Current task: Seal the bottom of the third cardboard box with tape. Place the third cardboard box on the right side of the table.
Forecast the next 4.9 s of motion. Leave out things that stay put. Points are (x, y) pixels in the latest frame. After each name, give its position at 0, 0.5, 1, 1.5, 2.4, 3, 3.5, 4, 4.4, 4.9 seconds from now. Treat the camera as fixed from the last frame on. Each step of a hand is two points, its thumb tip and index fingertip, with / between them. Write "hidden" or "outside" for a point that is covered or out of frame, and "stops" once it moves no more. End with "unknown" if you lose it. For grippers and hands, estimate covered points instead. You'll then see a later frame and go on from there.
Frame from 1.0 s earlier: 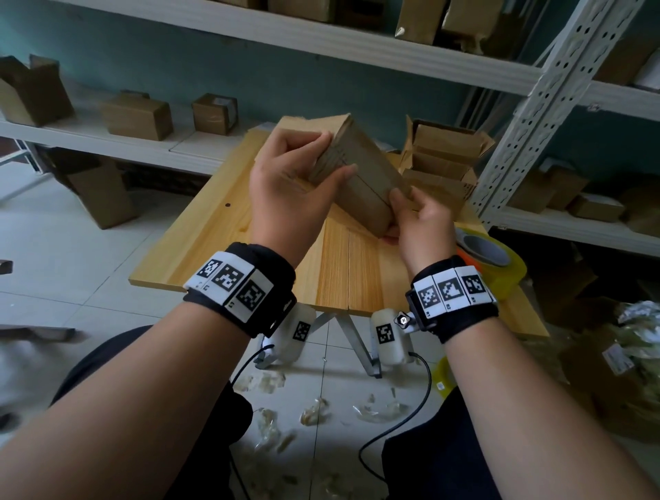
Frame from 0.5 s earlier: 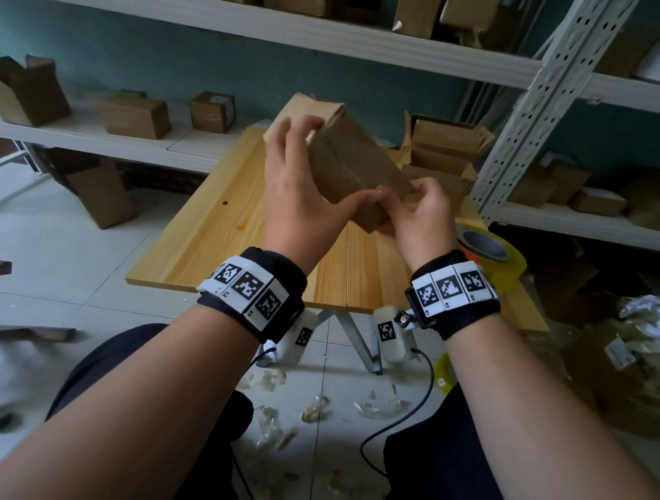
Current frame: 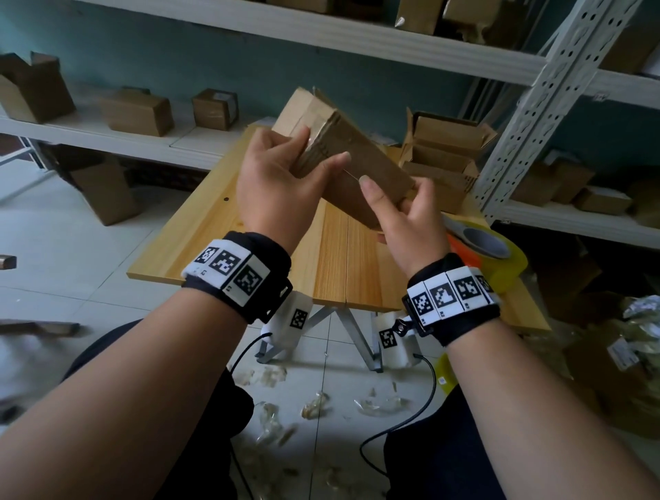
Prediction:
small open brown cardboard box: (345, 158) (364, 173) (345, 142) (362, 137) (340, 150) (365, 124) (349, 176) (349, 199) stops
left hand: (344, 151)/(307, 129) (305, 144)/(305, 184) (301, 123)/(301, 121) (355, 155)/(352, 144) (279, 157)/(298, 156) (287, 143)/(302, 134) (294, 181)/(312, 172) (277, 183)/(278, 166) (246, 168)/(264, 154) (239, 163)/(255, 157)
right hand: (365, 179)/(392, 180) (384, 175)/(402, 213) (398, 174)/(381, 183) (400, 180)/(365, 207) (374, 197)/(404, 145) (440, 161)/(422, 148) (452, 155)/(391, 183) (451, 159)/(419, 193) (481, 165)/(450, 187) (485, 169)/(456, 193)

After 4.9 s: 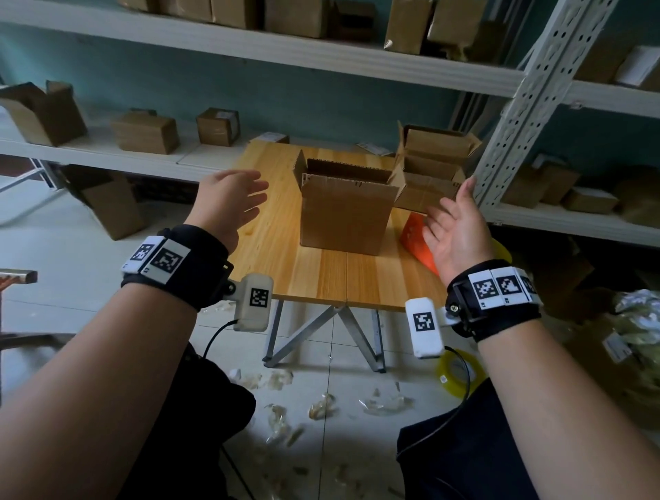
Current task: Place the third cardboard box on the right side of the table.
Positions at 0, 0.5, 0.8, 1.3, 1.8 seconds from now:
small open brown cardboard box: (346, 207) (346, 207) (336, 186) (352, 127) (352, 159)
left hand: (248, 179)/(261, 173) (290, 181)/(295, 185) (293, 155)/(301, 166) (326, 108)/(331, 116) (326, 138)/(325, 150)
right hand: (465, 177)/(443, 199) (400, 186)/(392, 201) (384, 168)/(377, 181) (360, 146)/(380, 132) (353, 163)/(360, 166)

